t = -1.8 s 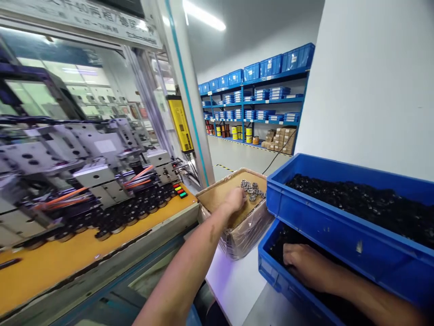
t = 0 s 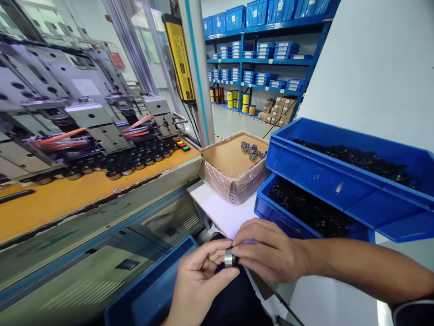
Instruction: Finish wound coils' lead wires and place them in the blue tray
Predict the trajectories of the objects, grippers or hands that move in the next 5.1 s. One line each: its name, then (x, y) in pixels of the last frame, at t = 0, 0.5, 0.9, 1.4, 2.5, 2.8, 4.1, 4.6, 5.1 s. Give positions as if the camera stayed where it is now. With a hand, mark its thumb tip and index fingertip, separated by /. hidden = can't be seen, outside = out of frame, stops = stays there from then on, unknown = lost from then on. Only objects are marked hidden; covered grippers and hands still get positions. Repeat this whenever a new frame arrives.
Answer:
silver metal stator core: (228, 259) (226, 259) (226, 260) (226, 261) (227, 264) (228, 259) (198, 264) (219, 263) (229, 264)
black plastic end cap: (235, 259) (233, 260) (232, 260) (233, 262) (233, 266) hidden (193, 267) (215, 264) hidden
left hand: (238, 270)/(233, 245) (237, 267)/(229, 244) (236, 268)/(229, 243) (237, 270)/(231, 246) (239, 277)/(230, 249) (238, 267)/(226, 246) (215, 277)/(205, 252) (233, 275)/(224, 249) (241, 275)/(233, 249)
right hand: (242, 258)/(235, 254) (240, 262)/(234, 254) (238, 264)/(233, 254) (237, 266)/(232, 255) (239, 274)/(232, 258) (245, 267)/(232, 252) (328, 143)/(333, 148) (241, 271)/(238, 271) (246, 265)/(240, 256)

